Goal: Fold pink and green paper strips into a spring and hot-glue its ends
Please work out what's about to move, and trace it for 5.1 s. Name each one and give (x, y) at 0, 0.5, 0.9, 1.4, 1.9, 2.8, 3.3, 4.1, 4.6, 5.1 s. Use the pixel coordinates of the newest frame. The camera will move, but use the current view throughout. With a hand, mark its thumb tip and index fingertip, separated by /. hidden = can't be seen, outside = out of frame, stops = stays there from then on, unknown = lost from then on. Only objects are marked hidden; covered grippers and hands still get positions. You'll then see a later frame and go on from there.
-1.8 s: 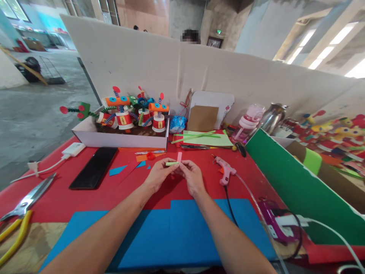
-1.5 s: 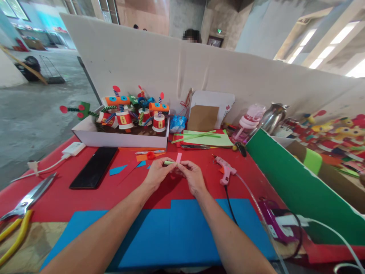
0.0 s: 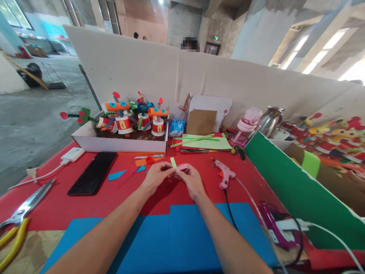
right hand: (176, 169)/(178, 167) (177, 169)/(179, 166) (176, 168)/(179, 166) (177, 168)/(180, 167) (175, 169)/(179, 170) (176, 169)/(179, 169) (182, 164)/(183, 166) (176, 168)/(178, 169) stops

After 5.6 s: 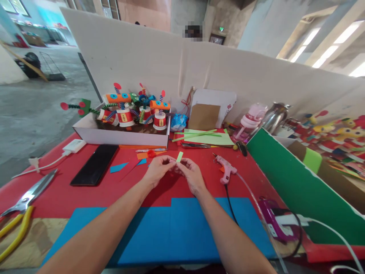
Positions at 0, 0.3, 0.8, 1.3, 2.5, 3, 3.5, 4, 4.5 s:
left hand: (178, 162)/(176, 163) (178, 162)/(175, 163) (170, 155)/(170, 158) (180, 162)/(178, 162) stops
right hand: (177, 163)/(178, 162) (176, 164)/(176, 164) (177, 162)/(180, 165) (178, 163)/(180, 164) (178, 163)/(179, 162) (178, 163)/(180, 161) (183, 159)/(184, 161) (179, 163)/(180, 162) (178, 162)/(179, 163)

